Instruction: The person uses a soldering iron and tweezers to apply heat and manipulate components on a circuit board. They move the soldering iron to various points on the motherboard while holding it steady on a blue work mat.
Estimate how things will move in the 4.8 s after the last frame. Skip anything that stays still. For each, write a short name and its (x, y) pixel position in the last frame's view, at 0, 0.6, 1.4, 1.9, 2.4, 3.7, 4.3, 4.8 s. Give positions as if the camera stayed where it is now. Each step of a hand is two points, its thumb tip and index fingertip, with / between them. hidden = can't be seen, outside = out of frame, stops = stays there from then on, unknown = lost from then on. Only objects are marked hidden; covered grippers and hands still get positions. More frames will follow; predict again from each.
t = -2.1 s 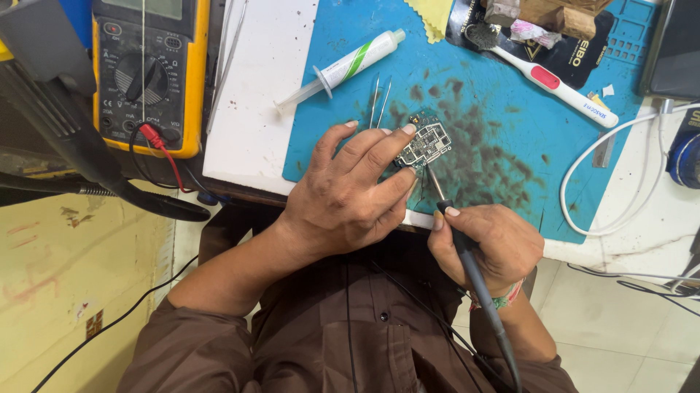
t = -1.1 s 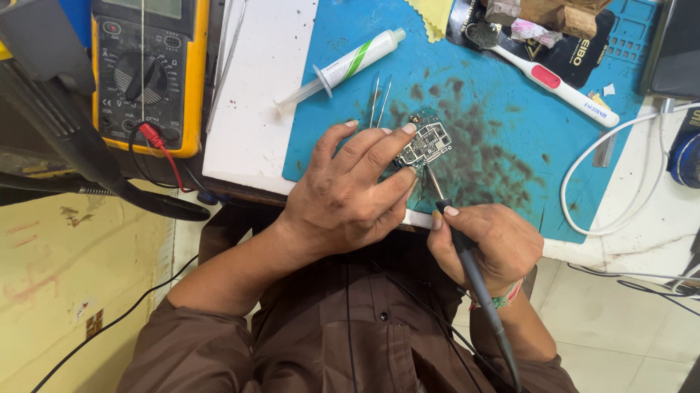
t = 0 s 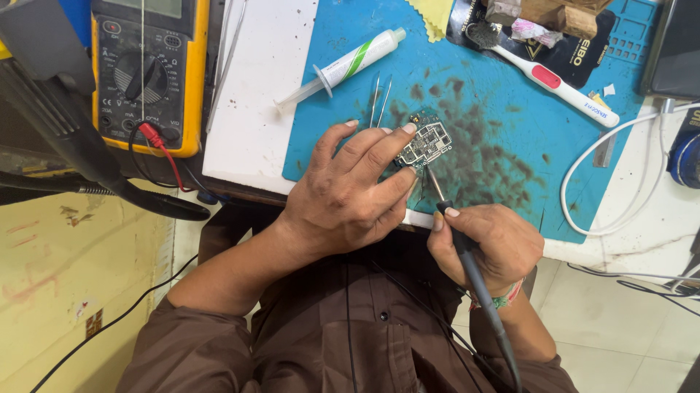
soldering iron with dark grey handle: (466, 259) (466, 256) (467, 257) (470, 260) (467, 257) (484, 251) stops
right hand: (440, 213)/(453, 212) (439, 210)/(453, 210) (440, 210)/(454, 209) (444, 212)/(458, 212) (442, 212)/(456, 212) (459, 203)/(473, 203) stops

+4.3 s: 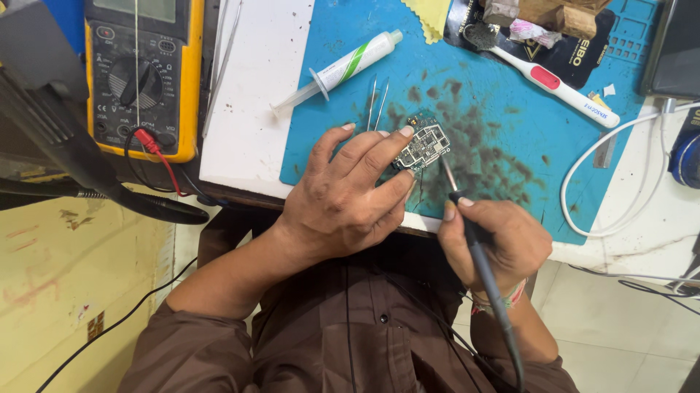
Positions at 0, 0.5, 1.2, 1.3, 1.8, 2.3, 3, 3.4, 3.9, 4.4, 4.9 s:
soldering iron with dark grey handle: (477, 251) (480, 249) (468, 256) (473, 253) (465, 258) stops
right hand: (454, 203)/(468, 202) (456, 201)/(472, 199) (443, 210)/(458, 209) (444, 209)/(459, 207) (437, 213)/(451, 212) (438, 215)/(452, 215) (438, 218)/(451, 218) (438, 217)/(451, 217) (434, 217)/(448, 215) stops

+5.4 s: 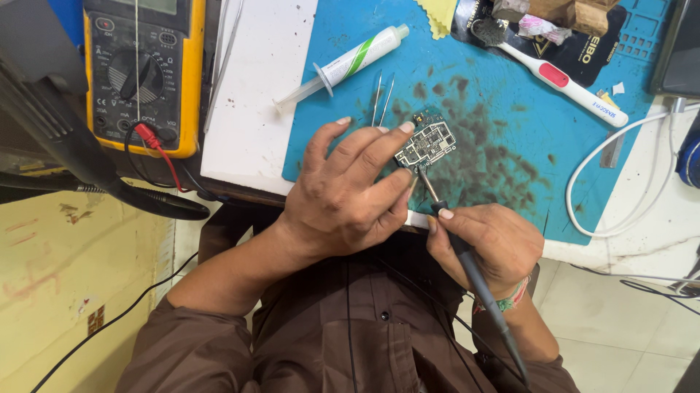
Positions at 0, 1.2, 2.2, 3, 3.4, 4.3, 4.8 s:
soldering iron with dark grey handle: (466, 259) (464, 258) (505, 204) (503, 203) (501, 204) (484, 246) (484, 247)
left hand: (407, 190)/(400, 171) (402, 181)/(395, 166) (461, 306)/(491, 291) (458, 298)/(496, 286) (459, 307)/(498, 292) (398, 179)/(397, 163) (402, 180)/(399, 163)
right hand: (433, 216)/(448, 211) (431, 218)/(445, 212) (473, 165)/(475, 156) (472, 163)/(473, 154) (471, 170)/(472, 160) (452, 206)/(466, 201) (450, 209)/(465, 205)

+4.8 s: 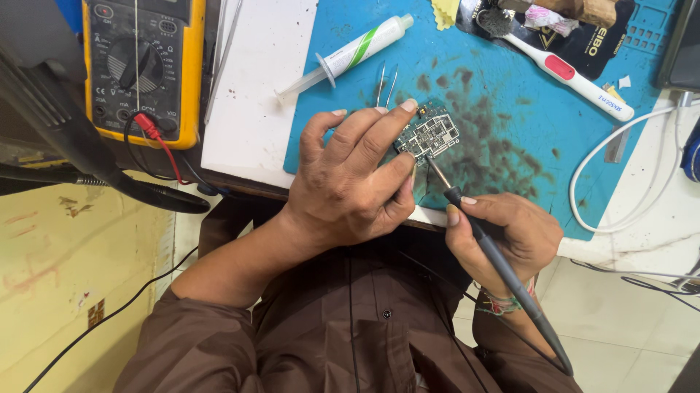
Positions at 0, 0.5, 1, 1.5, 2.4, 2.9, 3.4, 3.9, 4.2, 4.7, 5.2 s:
soldering iron with dark grey handle: (488, 245) (486, 245) (481, 248) (483, 246) (482, 248) (483, 248) (482, 248) (476, 250) (477, 249) (474, 251) (480, 249)

